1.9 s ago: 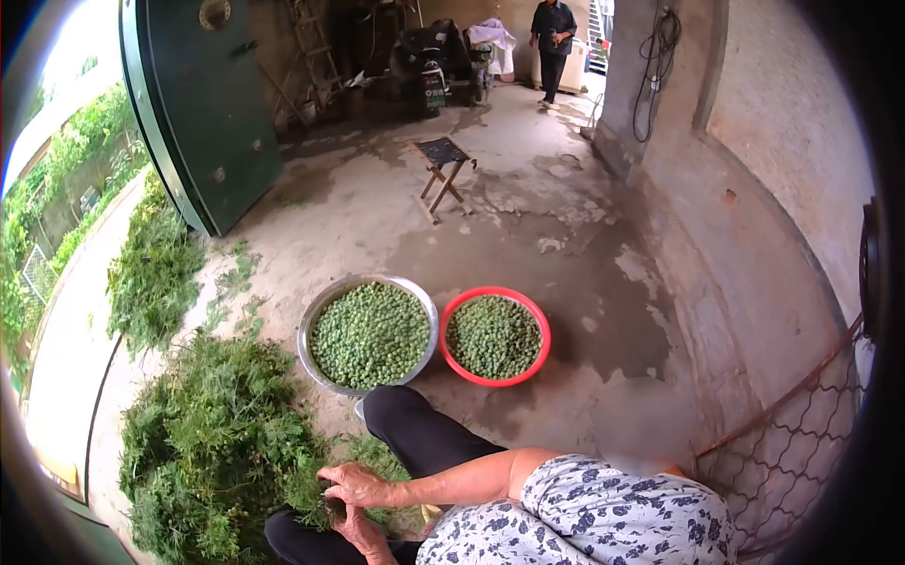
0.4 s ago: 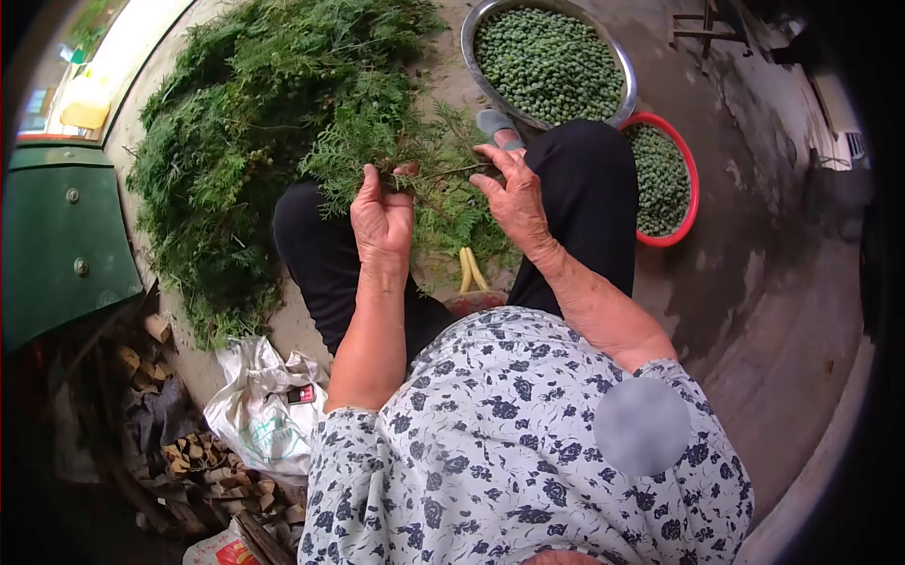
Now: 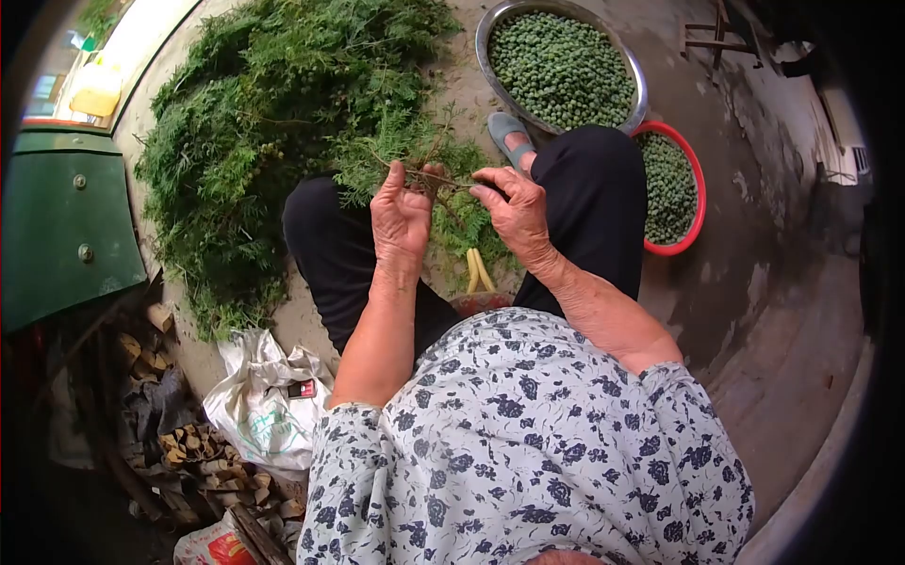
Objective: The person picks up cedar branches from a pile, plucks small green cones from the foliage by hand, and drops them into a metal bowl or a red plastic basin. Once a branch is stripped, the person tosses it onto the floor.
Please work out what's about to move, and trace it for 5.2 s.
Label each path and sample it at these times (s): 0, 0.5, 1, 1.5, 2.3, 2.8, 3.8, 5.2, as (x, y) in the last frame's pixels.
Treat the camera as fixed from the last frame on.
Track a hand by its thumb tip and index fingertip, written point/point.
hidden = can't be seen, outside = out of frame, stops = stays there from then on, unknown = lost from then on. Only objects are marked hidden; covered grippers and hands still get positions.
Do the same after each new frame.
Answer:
green cedar branch: (399, 160) (399, 161) (410, 157) (436, 169) (440, 166) (454, 179) (447, 192) (409, 204)
left hand: (388, 162)/(405, 159) (391, 169)/(399, 168) (410, 175)/(415, 166) (418, 187)/(419, 183) (403, 202)/(380, 197) (471, 225)/(452, 207) (471, 231)/(472, 212) (383, 190)/(401, 186)
right hand: (477, 192)/(477, 178) (490, 172)/(484, 186) (469, 197)/(465, 202) (472, 206)/(474, 202) (491, 175)/(496, 166) (483, 181)/(486, 168) (463, 180)/(449, 162) (426, 209)/(422, 179)

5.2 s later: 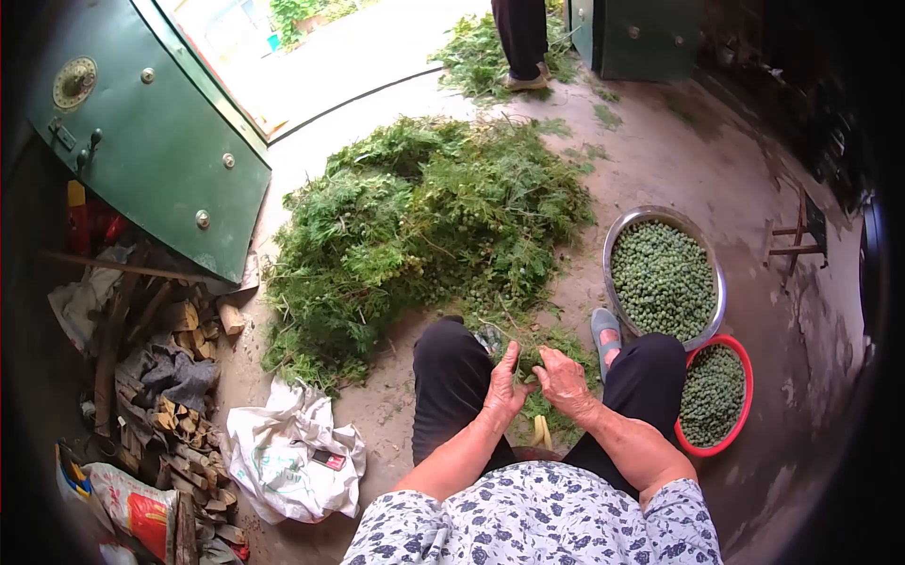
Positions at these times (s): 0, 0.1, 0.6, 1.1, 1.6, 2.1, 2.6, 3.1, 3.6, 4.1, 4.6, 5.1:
green cedar branch: (525, 362) (528, 363) (537, 369) (518, 365) (526, 361) (401, 304) hidden hidden hidden hidden hidden hidden
left hand: (511, 345)/(523, 346) (516, 346)/(525, 347) (528, 353)/(530, 352) (529, 351)/(527, 356) (545, 363)/(538, 357) (423, 316)/(412, 292) (407, 436)/(405, 435) (399, 472)/(395, 472) (406, 469)/(401, 470) (409, 464)/(404, 466) (413, 442)/(407, 444) (411, 453)/(403, 455)
right hand: (537, 370)/(542, 348) (542, 363)/(547, 342) (549, 354)/(556, 340) (537, 377)/(538, 351) (544, 383)/(545, 335) (628, 310)/(635, 292) (671, 293)/(669, 287) (675, 292)/(672, 286) (678, 294)/(675, 287) (674, 292)/(670, 286) (686, 301)/(682, 297) (690, 313)/(685, 306)

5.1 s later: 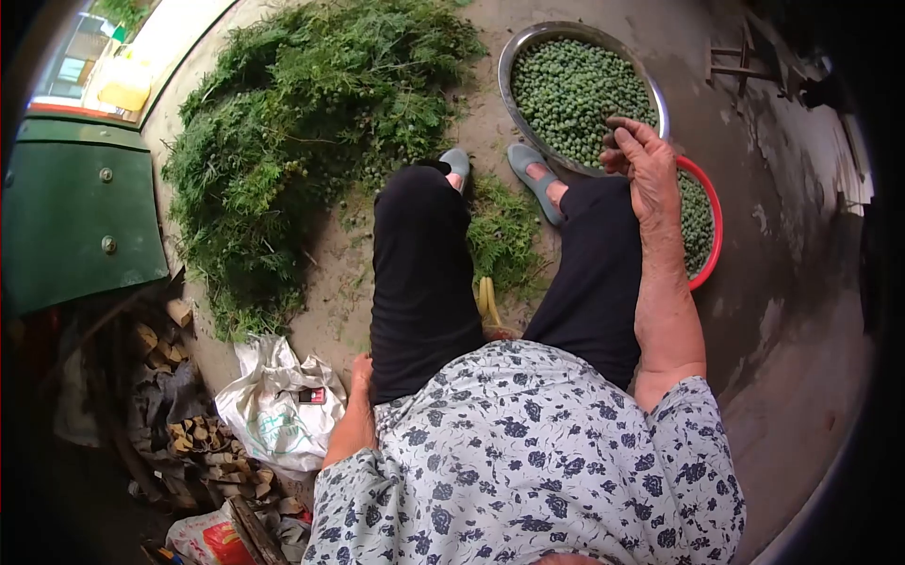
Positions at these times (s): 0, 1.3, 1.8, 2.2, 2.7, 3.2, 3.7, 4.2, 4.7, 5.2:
left hand: (378, 357)/(373, 362) (440, 58)/(444, 56) (441, 52)/(445, 50) (507, 58)/(511, 57) (439, 85)/(453, 79) (369, 242)/(368, 242) (354, 228)/(355, 226) (355, 223)/(353, 223) (365, 219)/(361, 218) (342, 203)/(337, 207)
right hand: (619, 129)/(610, 121) (554, 210)/(554, 212) (538, 217)/(547, 216) (545, 134)/(547, 123) (510, 84)/(504, 71) (500, 103)/(504, 102) (524, 101)/(526, 104) (525, 102)/(530, 107) (518, 105)/(522, 109) (514, 106)/(520, 111)

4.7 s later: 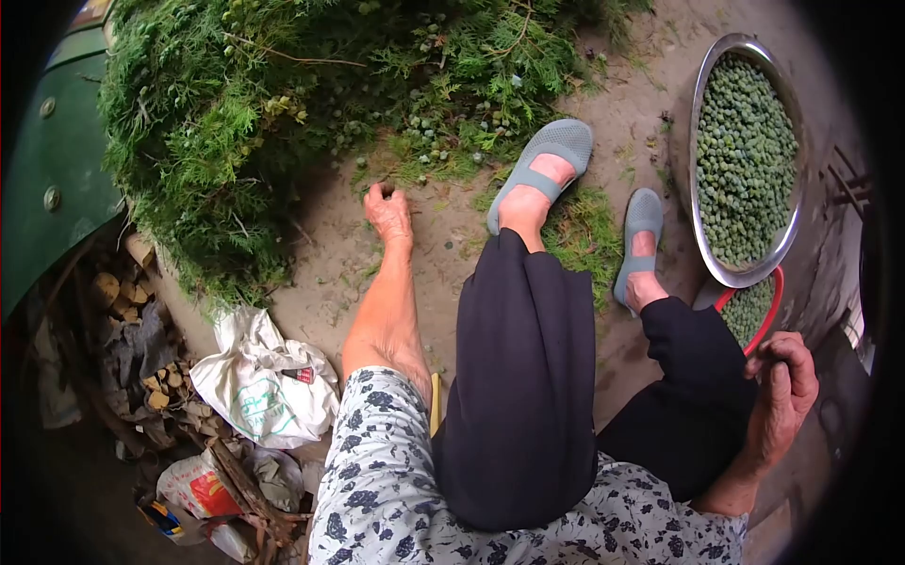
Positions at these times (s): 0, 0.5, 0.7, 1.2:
left hand: (393, 192)/(386, 188) (359, 158)/(350, 160) (364, 163)/(355, 161) (429, 181)/(415, 180)

